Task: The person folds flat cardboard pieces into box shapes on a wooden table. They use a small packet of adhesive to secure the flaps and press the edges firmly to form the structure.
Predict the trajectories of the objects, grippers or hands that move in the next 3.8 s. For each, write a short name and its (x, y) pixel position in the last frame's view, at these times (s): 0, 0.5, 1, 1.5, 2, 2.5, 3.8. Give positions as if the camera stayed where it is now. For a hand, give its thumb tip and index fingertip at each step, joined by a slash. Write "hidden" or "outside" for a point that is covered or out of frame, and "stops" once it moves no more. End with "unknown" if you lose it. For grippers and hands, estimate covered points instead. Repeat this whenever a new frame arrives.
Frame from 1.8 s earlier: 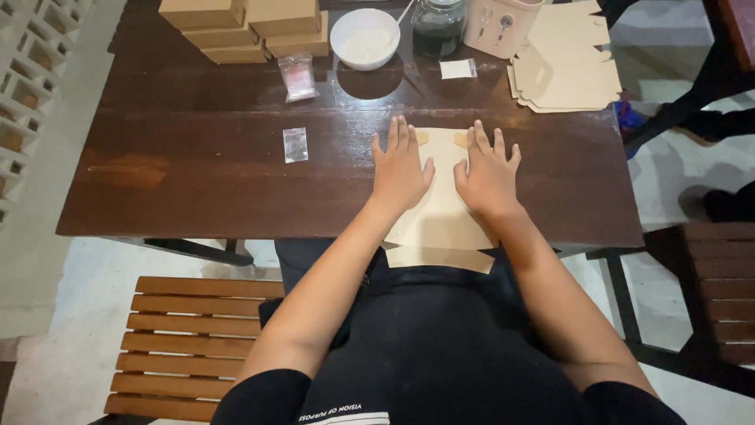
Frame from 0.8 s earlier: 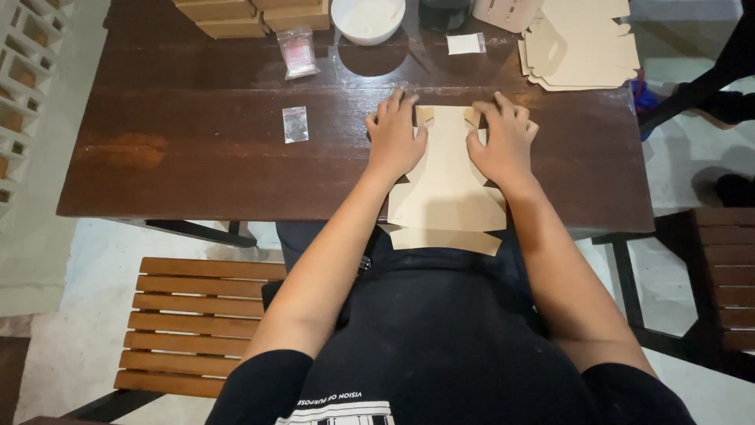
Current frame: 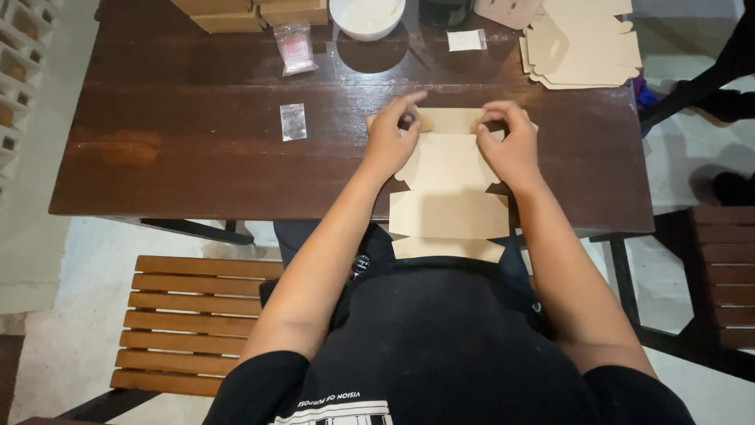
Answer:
flat tan cardboard box blank: (449, 181) (441, 185) (438, 184) (391, 159) stops
left hand: (417, 130)/(426, 97) (417, 133)/(420, 133) (428, 164)/(428, 146) (440, 176)/(442, 143) stops
right hand: (482, 133)/(481, 109) (478, 140)/(475, 138) (483, 166)/(468, 150) (440, 221)/(452, 182) (433, 212)/(454, 174) (438, 172)/(452, 143) (431, 181)/(453, 140)

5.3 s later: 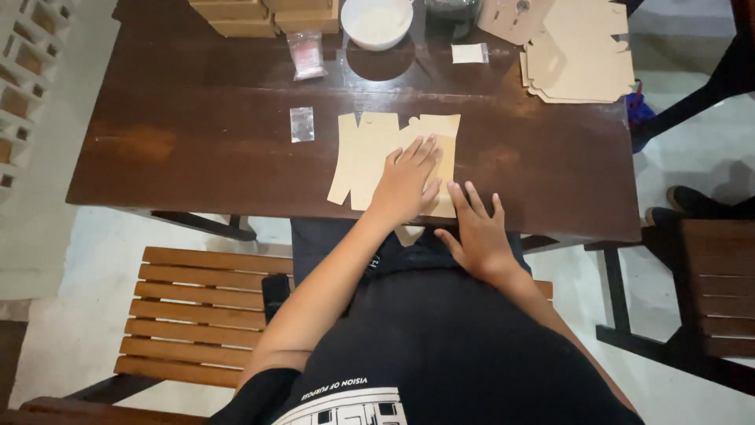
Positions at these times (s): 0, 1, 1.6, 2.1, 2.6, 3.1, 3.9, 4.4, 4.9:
right hand: (435, 232)/(451, 185) (440, 211)/(449, 173) (434, 188)/(449, 152) (436, 202)/(450, 164) (429, 196)/(448, 157) (432, 204)/(450, 165) (431, 217)/(451, 174) (432, 181)/(449, 144) (426, 218)/(449, 179)

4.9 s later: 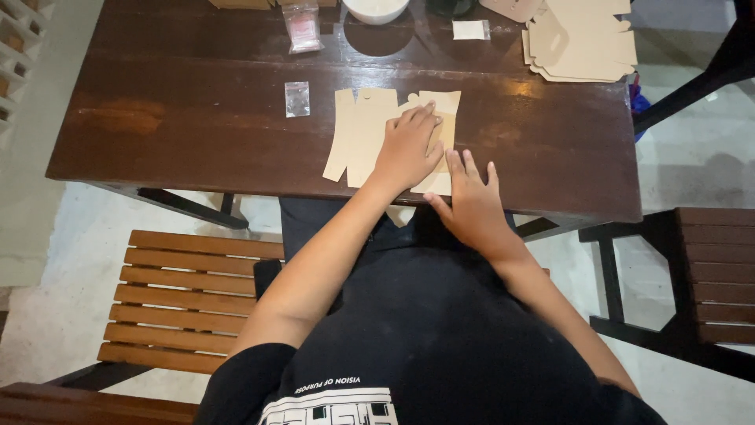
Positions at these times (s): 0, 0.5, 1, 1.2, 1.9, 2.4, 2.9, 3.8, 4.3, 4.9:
left hand: (440, 146)/(440, 123) (440, 143)/(440, 121) (436, 140)/(439, 124) (515, 174)/(514, 157) (496, 134)/(499, 129) (508, 143)/(508, 125) (438, 154)/(444, 136) (443, 157)/(446, 131) stops
right hand: (425, 195)/(449, 155) (431, 153)/(449, 115) (431, 182)/(453, 140) (497, 133)/(531, 112) (439, 182)/(456, 140) (435, 186)/(455, 141) (439, 162)/(455, 126) (435, 169)/(455, 131) (433, 170)/(452, 129) (438, 161)/(452, 120)

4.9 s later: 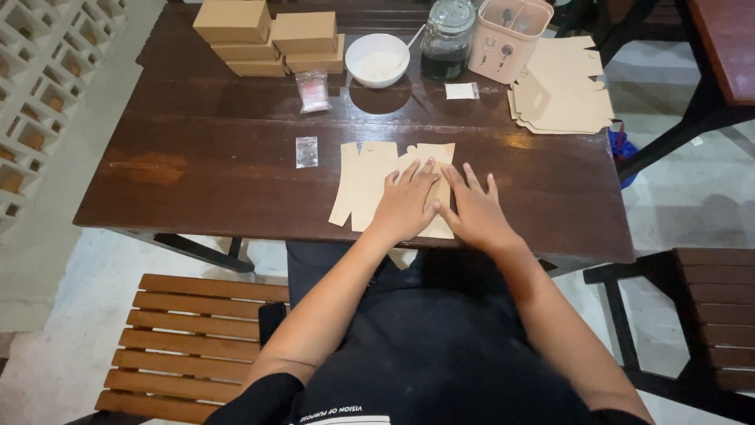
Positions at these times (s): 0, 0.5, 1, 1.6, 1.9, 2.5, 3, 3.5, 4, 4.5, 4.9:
right hand: (434, 205)/(445, 168) (430, 234)/(446, 194) (436, 203)/(448, 165) (432, 248)/(449, 204) (435, 230)/(450, 190) (433, 223)/(450, 185) (433, 230)/(449, 193) (429, 227)/(444, 189) (435, 227)/(445, 192) (426, 235)/(442, 195) (435, 224)/(444, 187)

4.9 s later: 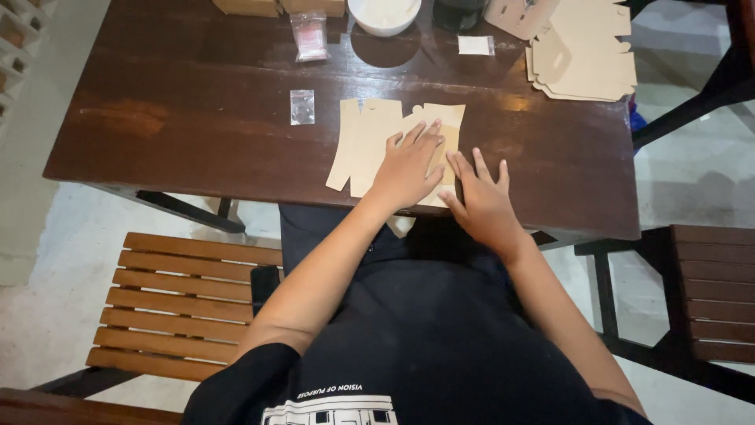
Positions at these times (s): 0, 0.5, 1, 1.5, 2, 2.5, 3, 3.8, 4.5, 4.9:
right hand: (439, 193)/(451, 153) (433, 192)/(451, 153) (436, 199)/(451, 156) (430, 191)/(445, 151) (435, 194)/(449, 153) (433, 182)/(452, 143) (433, 188)/(456, 147) (426, 194)/(457, 154) (422, 201)/(456, 158) (427, 178)/(459, 142)

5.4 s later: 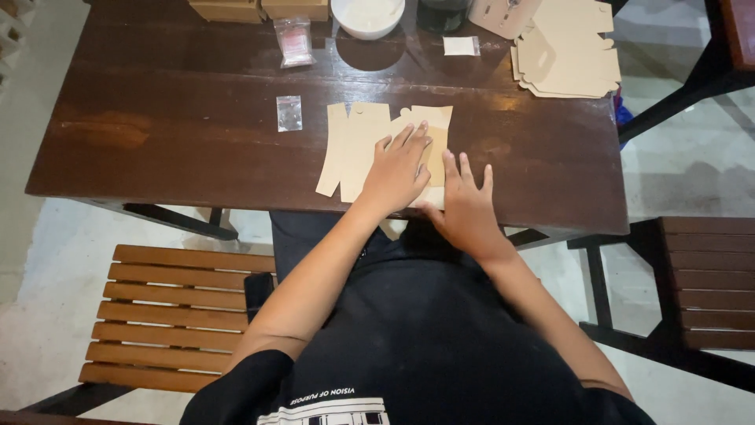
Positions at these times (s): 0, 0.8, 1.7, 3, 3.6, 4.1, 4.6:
right hand: (415, 204)/(445, 156) (420, 194)/(444, 148) (420, 176)/(443, 137) (424, 209)/(445, 162) (424, 176)/(443, 138) (419, 203)/(442, 157) (441, 218)/(473, 175)

